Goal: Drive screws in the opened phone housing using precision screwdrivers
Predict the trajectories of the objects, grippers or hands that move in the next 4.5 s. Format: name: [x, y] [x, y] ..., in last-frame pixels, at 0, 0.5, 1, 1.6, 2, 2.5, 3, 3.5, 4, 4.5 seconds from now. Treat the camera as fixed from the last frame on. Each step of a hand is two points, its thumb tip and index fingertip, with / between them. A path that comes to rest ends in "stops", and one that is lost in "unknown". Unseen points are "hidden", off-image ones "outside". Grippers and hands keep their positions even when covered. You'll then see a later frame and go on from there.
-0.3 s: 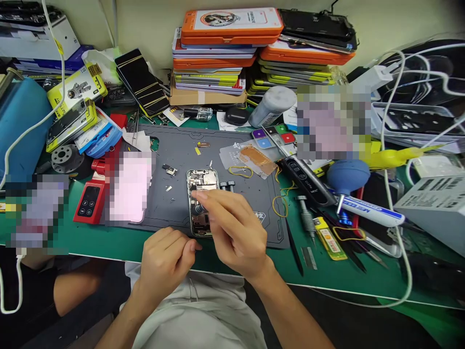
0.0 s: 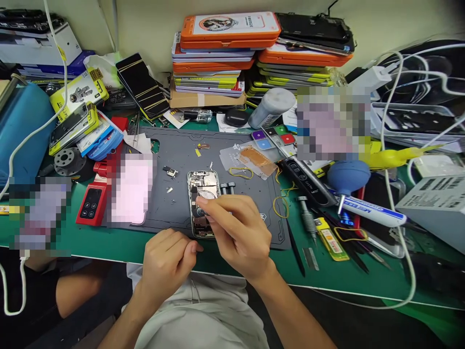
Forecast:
grey precision screwdriver: [202, 211] [200, 211] [227, 208] [296, 201] [301, 198] stops
smartphone with lit pink screen: [132, 189] [132, 189] [132, 189] [132, 189] [132, 189] [132, 189] [132, 189] [132, 189] [131, 175] [127, 189]
left hand: [191, 239]/[199, 254] [189, 240]/[198, 254] [187, 238]/[197, 252] [175, 224]/[175, 222] [164, 206]/[163, 204] [169, 205]/[169, 206] [161, 221]/[167, 212] [154, 203]/[119, 176] [138, 196]/[106, 153] [113, 177]/[113, 175]
right hand: [213, 211]/[197, 196] [210, 211]/[194, 198] [239, 201]/[247, 181] [298, 201]/[314, 177] [278, 203]/[311, 175] [279, 204]/[306, 176] [279, 204]/[306, 175] [279, 203]/[308, 176] [282, 202]/[304, 175] [282, 202]/[299, 176]

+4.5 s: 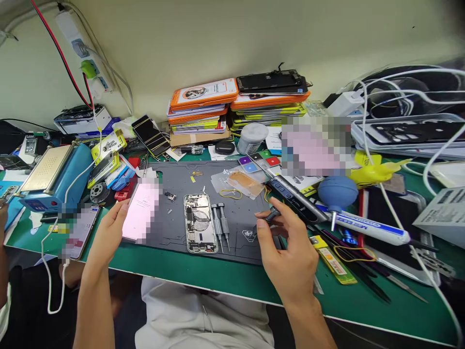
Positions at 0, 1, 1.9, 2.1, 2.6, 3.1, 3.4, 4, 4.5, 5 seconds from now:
grey precision screwdriver: [271, 216] [270, 217] [269, 217] [269, 217] [271, 217] [273, 218] [273, 217] [274, 216] [274, 215] [216, 222]
smartphone with lit pink screen: [140, 210] [139, 221] [139, 214] [141, 213] [143, 207] [143, 213] stops
left hand: [130, 202]/[132, 200] [118, 210]/[136, 199] [135, 201]/[132, 192] [152, 217]/[134, 190] [150, 217]/[139, 189] [170, 236]/[173, 232] [175, 239]/[179, 239] [188, 240]/[190, 241] [183, 240]/[190, 237] [164, 273]/[173, 271]
right hand: [259, 220]/[268, 198] [258, 220]/[270, 199] [259, 221]/[269, 199] [259, 220]/[269, 200] [260, 221]/[271, 201] [261, 222]/[274, 200] [261, 221]/[273, 199] [262, 220]/[273, 199] [262, 220]/[275, 199] [215, 225]/[224, 205]

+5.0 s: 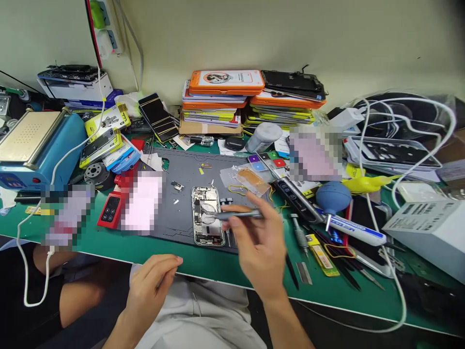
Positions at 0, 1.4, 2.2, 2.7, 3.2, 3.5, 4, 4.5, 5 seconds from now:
grey precision screwdriver: [234, 215] [218, 221] [224, 225] [225, 223] [224, 222] [223, 222] [223, 222] [223, 223] [240, 220]
left hand: [170, 265]/[182, 263] [191, 243]/[203, 236] [192, 242]/[200, 240] [194, 244]/[202, 240] [194, 242]/[202, 240] [194, 243]/[202, 240] [193, 244]/[203, 240] [195, 245]/[204, 241] [189, 240]/[201, 234]
right hand: [234, 218]/[244, 198] [217, 219]/[227, 196] [220, 230]/[239, 204] [223, 227]/[236, 203] [223, 226]/[235, 203] [222, 226]/[234, 203] [223, 225]/[232, 201] [220, 224]/[232, 202] [239, 223]/[262, 198]

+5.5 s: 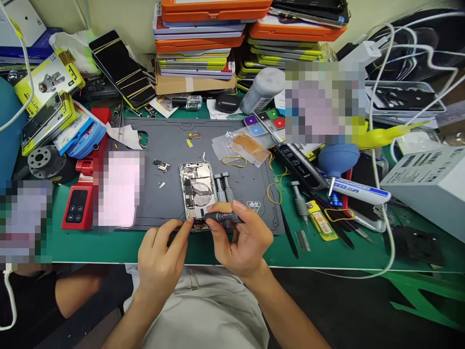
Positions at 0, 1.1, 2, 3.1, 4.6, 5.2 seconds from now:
grey precision screwdriver: [222, 218] [204, 224] [241, 216] [215, 219] [211, 220] [205, 219]
left hand: [179, 229]/[190, 219] [180, 232]/[191, 220] [172, 236]/[182, 230] [183, 247]/[194, 237] [183, 245]/[193, 254] [183, 246]/[192, 256]
right hand: [210, 220]/[233, 204] [214, 227]/[213, 219] [220, 219]/[257, 192] [212, 225]/[233, 190] [199, 223]/[215, 207] [198, 224]/[209, 207]

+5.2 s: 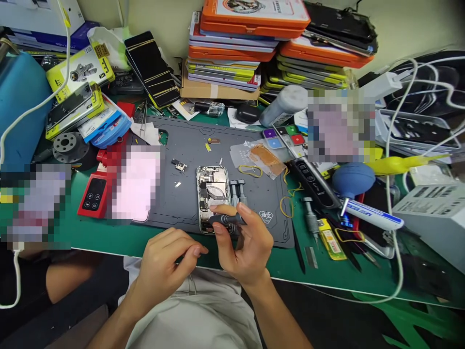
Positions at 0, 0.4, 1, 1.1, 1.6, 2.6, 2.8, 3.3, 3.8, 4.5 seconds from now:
grey precision screwdriver: [225, 220] [233, 218] [242, 226] [241, 227] [241, 224] [239, 226] [239, 226] [263, 218] [232, 223] [219, 226]
left hand: [198, 244]/[204, 255] [197, 243]/[205, 254] [206, 247]/[210, 247] [206, 248]/[209, 248] [204, 247]/[210, 252] [209, 260]/[214, 260] [210, 260]/[214, 261] [215, 263]/[214, 263] [186, 240]/[188, 247] [194, 242]/[194, 250]
right hand: [214, 225]/[235, 208] [221, 224]/[254, 206] [243, 234]/[267, 198] [242, 235]/[266, 199] [243, 232]/[262, 195] [244, 235]/[256, 193] [244, 234]/[254, 193] [263, 224]/[294, 192] [219, 228]/[245, 212] [226, 236]/[236, 223]

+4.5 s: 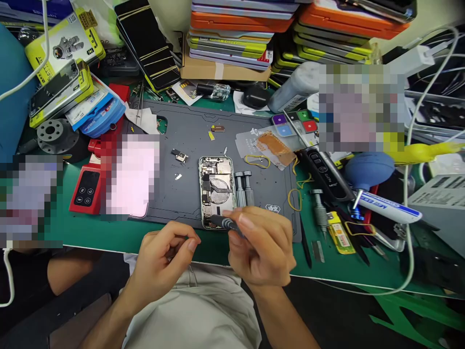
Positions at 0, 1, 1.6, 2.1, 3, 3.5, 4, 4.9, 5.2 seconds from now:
grey precision screwdriver: [225, 223] [243, 219] [279, 218] [282, 216] [303, 204] [233, 182] [210, 186] [240, 204] [238, 202]
small silver metal bracket: [178, 176] [177, 176] [185, 197] [208, 204] hidden hidden hidden hidden hidden
left hand: [195, 239]/[195, 247] [176, 178]/[171, 177] [183, 200]/[180, 200] [206, 203]/[202, 204] [197, 205]/[196, 206] [188, 218]/[182, 244] [183, 217]/[181, 238] [190, 216]/[200, 210] [190, 216]/[197, 210]
right hand: [231, 233]/[246, 221] [227, 219]/[270, 201] [255, 222]/[332, 207] [262, 221]/[338, 207] [278, 202]/[317, 182] [221, 188]/[240, 175] [210, 189]/[221, 164] [231, 208]/[260, 182] [234, 206]/[252, 179]

